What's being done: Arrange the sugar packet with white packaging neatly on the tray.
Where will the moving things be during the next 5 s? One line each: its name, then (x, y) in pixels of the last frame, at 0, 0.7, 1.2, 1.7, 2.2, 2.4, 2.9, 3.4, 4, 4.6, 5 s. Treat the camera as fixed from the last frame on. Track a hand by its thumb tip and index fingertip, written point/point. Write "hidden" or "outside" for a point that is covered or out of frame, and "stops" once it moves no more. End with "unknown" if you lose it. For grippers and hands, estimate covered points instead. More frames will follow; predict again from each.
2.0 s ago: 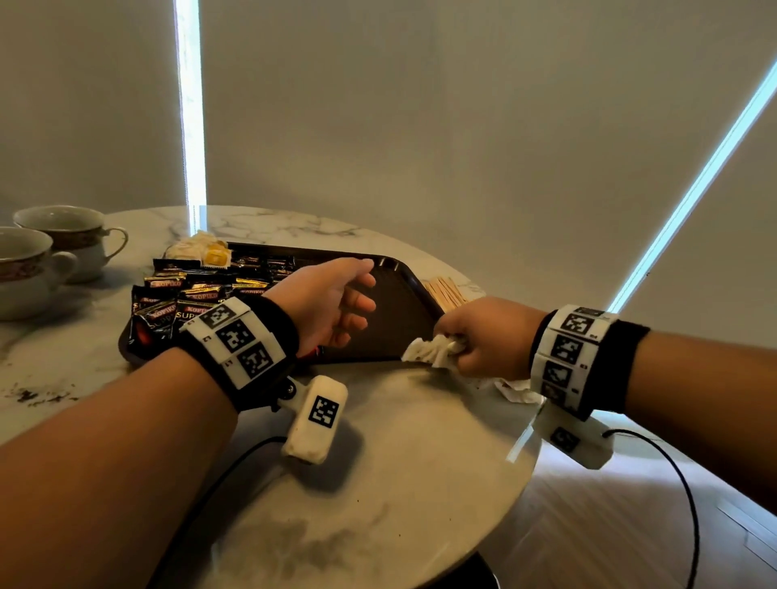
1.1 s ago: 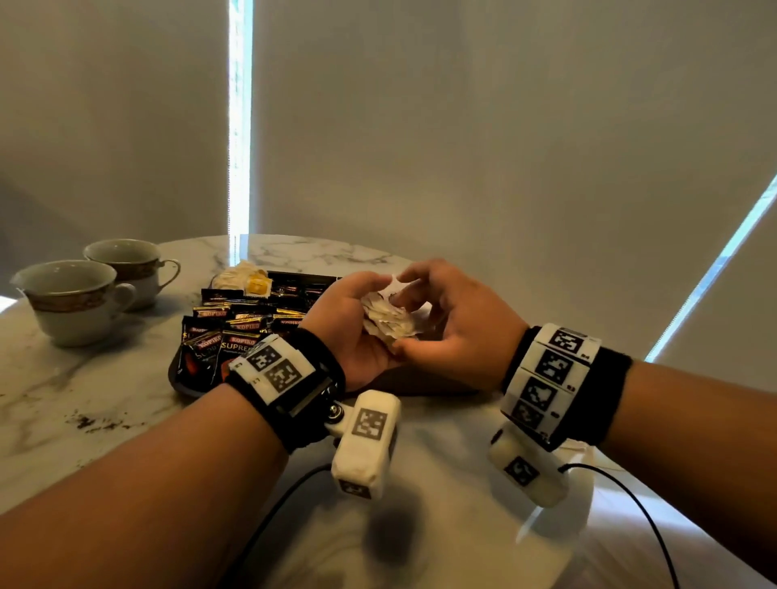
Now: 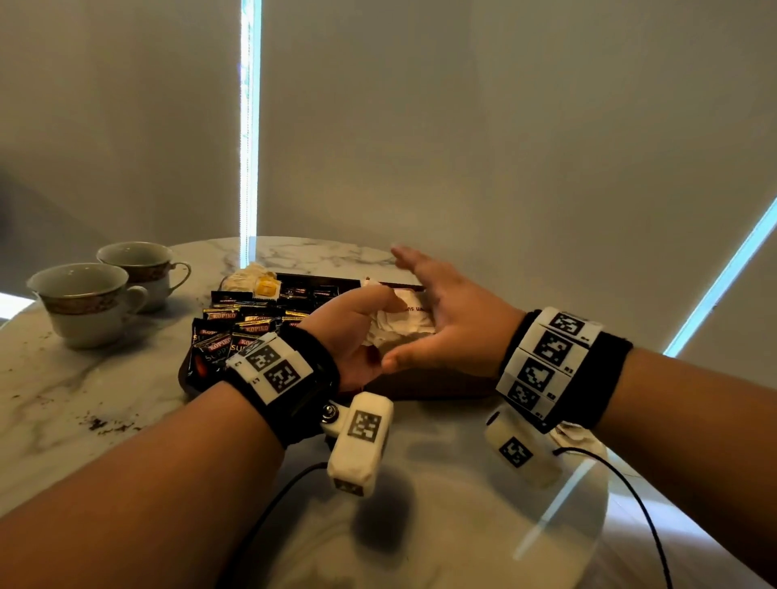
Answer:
bunch of white sugar packets: (398, 321) (388, 312) (321, 263) (313, 262) (304, 254) (307, 267) (292, 267) (296, 283) (282, 263) stops
white sugar packet: hidden hidden hidden hidden hidden hidden (349, 242) (329, 267) (379, 258) (362, 303) (350, 297)
left hand: (405, 308)/(431, 299) (399, 292)/(428, 283) (322, 241)/(335, 244) (306, 252)/(324, 237) (295, 249)/(307, 230) (309, 252)/(309, 241) (292, 266)/(295, 238) (312, 245)/(313, 255) (287, 238)/(284, 240) (283, 239)/(284, 244) (280, 243)/(285, 243)
right hand: (381, 363)/(384, 254) (371, 338)/(356, 296) (400, 367)/(396, 364) (385, 391)/(379, 386) (351, 217)/(341, 254) (313, 248)/(312, 256) (349, 250)/(342, 242) (328, 259)/(333, 246) (385, 267)/(381, 259) (377, 300)/(375, 299) (370, 298)/(359, 296)

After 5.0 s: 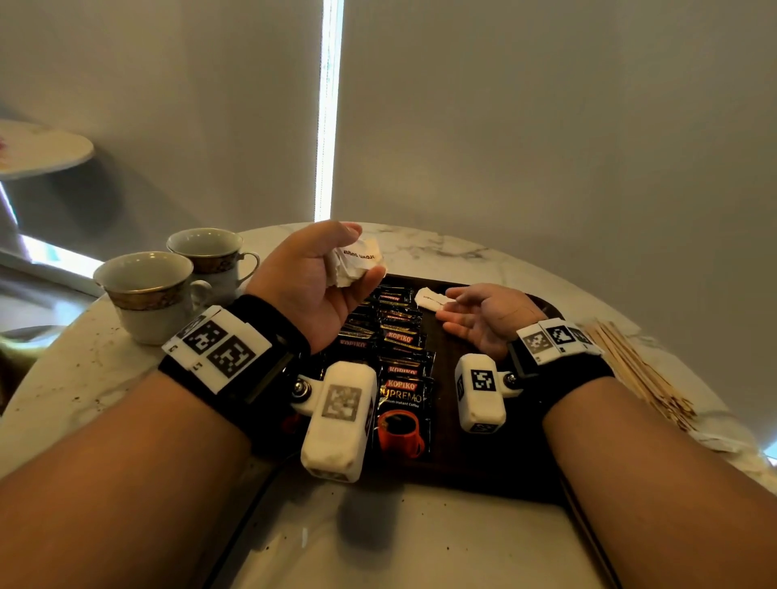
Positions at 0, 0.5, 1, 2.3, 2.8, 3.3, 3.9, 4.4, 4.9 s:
bunch of white sugar packets: (354, 261) (354, 262) (353, 262) (363, 274) (369, 281) (360, 275) stops
white sugar packet: hidden hidden hidden (438, 245) (405, 254) (486, 277) (473, 308) stops
left hand: (357, 235)/(363, 234) (357, 235)/(363, 235) (355, 234)/(364, 234) (373, 261)/(379, 238) (391, 250)/(383, 248) (376, 242)/(375, 248) stops
right hand: (457, 301)/(444, 297) (459, 287)/(444, 297) (454, 276)/(434, 295) (438, 236)/(432, 223) (408, 262)/(404, 245) (496, 294)/(486, 286) (489, 316)/(483, 304) (480, 305)/(478, 300) (482, 298)/(481, 295)

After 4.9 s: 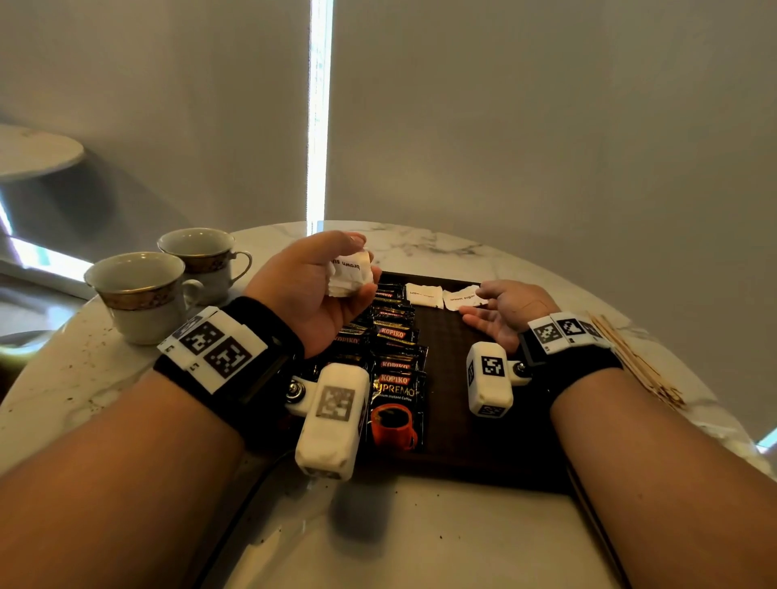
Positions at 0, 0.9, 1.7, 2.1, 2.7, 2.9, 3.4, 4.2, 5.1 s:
bunch of white sugar packets: (348, 273) (360, 267) (359, 278) (356, 282) (362, 281) (356, 278) (351, 274) (347, 263) (347, 267)
white sugar packet: hidden hidden (385, 238) (393, 237) (400, 248) (389, 243) (383, 241) (442, 294) (428, 299)
left hand: (362, 241)/(364, 241) (357, 261)/(379, 236) (370, 258)/(378, 231) (374, 273)/(383, 234) (390, 230)/(391, 237) (375, 237)/(374, 232) (363, 227)/(361, 229) (347, 214)/(358, 232) (351, 218)/(363, 235)
right hand: (474, 294)/(473, 291) (488, 274)/(487, 278) (400, 249)/(399, 249) (411, 243)/(405, 242) (399, 241)/(399, 222) (399, 237)/(397, 227) (410, 224)/(396, 227) (462, 306)/(446, 292) (451, 308)/(440, 296)

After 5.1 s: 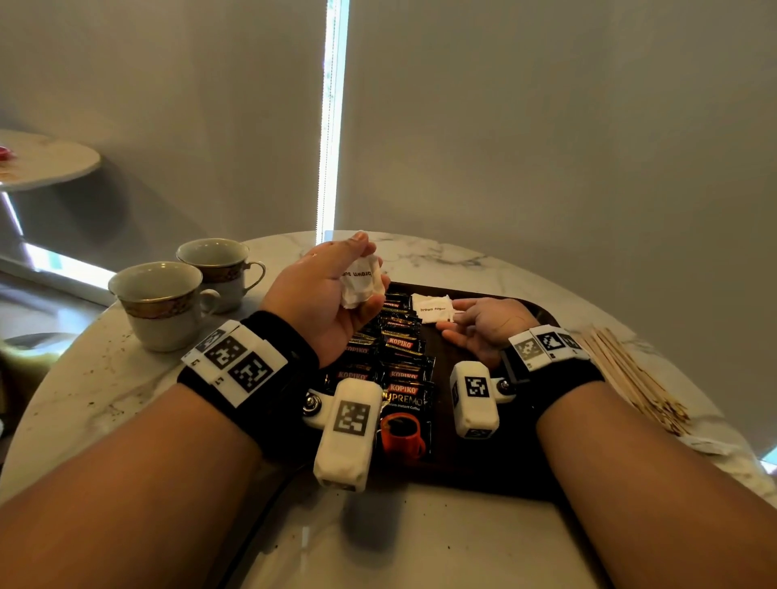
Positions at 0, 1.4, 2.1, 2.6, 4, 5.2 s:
bunch of white sugar packets: (359, 279) (374, 275) (371, 298) (373, 301) (356, 277) (355, 278)
white sugar packet: hidden hidden (403, 257) (418, 279) (472, 311) (468, 321)
left hand: (364, 233)/(375, 249) (371, 286)/(390, 248) (388, 282)/(395, 258) (407, 258)/(405, 264) (371, 238)/(372, 248) (370, 240)/(372, 249)
right hand: (458, 320)/(447, 307) (456, 285)/(455, 292) (424, 255)/(428, 256) (414, 254)/(407, 243) (491, 321)/(477, 315) (467, 301)/(472, 316)

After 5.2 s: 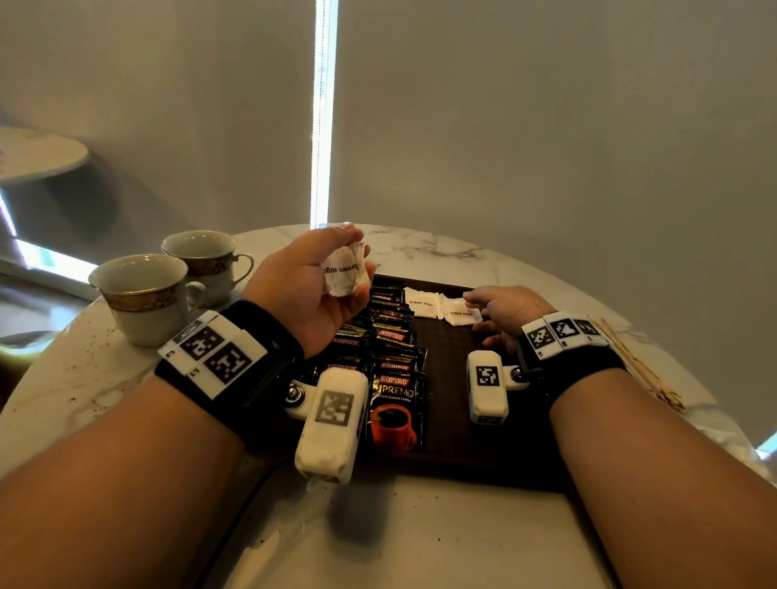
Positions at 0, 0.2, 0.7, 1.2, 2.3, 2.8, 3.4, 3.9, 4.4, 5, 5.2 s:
bunch of white sugar packets: (344, 268) (344, 269) (346, 271) (370, 271) (357, 288) (346, 275) (345, 275) (346, 275) (346, 277) (368, 275) (368, 275)
white sugar packet: hidden hidden hidden (386, 250) (397, 253) (447, 266) (431, 308) stops
left hand: (359, 229)/(360, 239) (359, 230)/(363, 240) (354, 242)/(365, 241) (376, 254)/(380, 238) (380, 258)/(380, 246) (360, 240)/(367, 238) (357, 244)/(368, 237) (356, 246)/(369, 239) (355, 251)/(368, 239) (363, 270)/(382, 239) (370, 256)/(379, 242)
right hand: (460, 292)/(465, 307) (458, 296)/(461, 306) (460, 293)/(464, 304) (423, 234)/(418, 250) (401, 251)/(396, 239) (461, 279)/(452, 271) (451, 319)/(439, 304) (448, 318)/(438, 301) (448, 311)/(441, 305) (460, 252)/(451, 260) (419, 231)/(416, 250)

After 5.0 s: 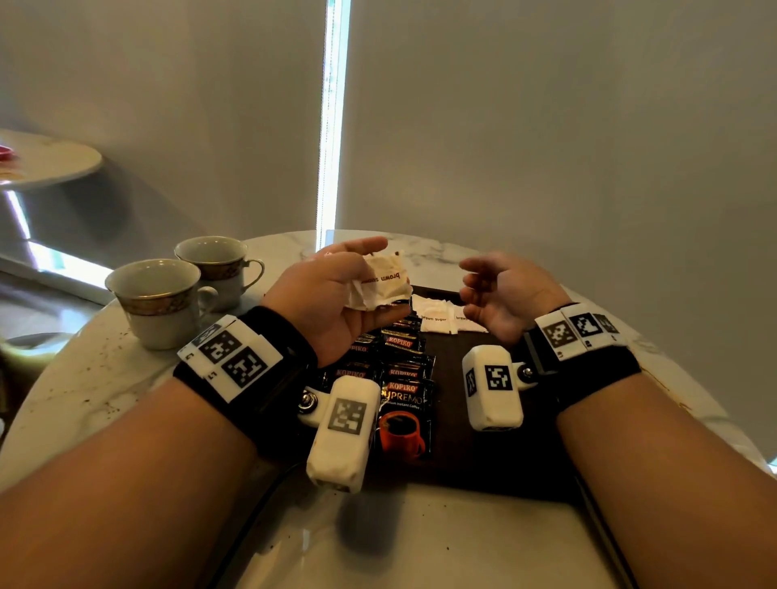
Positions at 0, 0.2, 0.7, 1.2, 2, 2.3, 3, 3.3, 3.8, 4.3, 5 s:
bunch of white sugar packets: (378, 282) (378, 282) (368, 296) (367, 303) (362, 290) (356, 278) (354, 279) (353, 280) (355, 278) (370, 283) (366, 292)
white sugar packet: hidden (391, 266) (403, 257) (415, 287) (416, 259) (486, 275) (475, 315) (472, 319) (470, 326) stops
white sugar packet: hidden hidden hidden hidden hidden hidden hidden hidden hidden (376, 273) (395, 259)
left hand: (373, 277)/(392, 247) (380, 264)/(389, 249) (392, 268)/(392, 261) (400, 266)/(400, 266) (387, 244)/(387, 251) (358, 259)/(377, 243) (356, 262)/(377, 243) (357, 263)/(377, 244) (354, 263)/(379, 244) (368, 275)/(388, 250) (392, 251)/(381, 258)
right hand: (468, 260)/(459, 268) (429, 239)/(426, 258) (428, 253)/(428, 252) (413, 254)/(409, 244) (425, 249)/(422, 251) (496, 282)/(488, 279) (492, 322)/(482, 318) (490, 325)/(482, 323) (490, 312)/(487, 321) (497, 286)/(496, 293) (418, 269)/(423, 266)

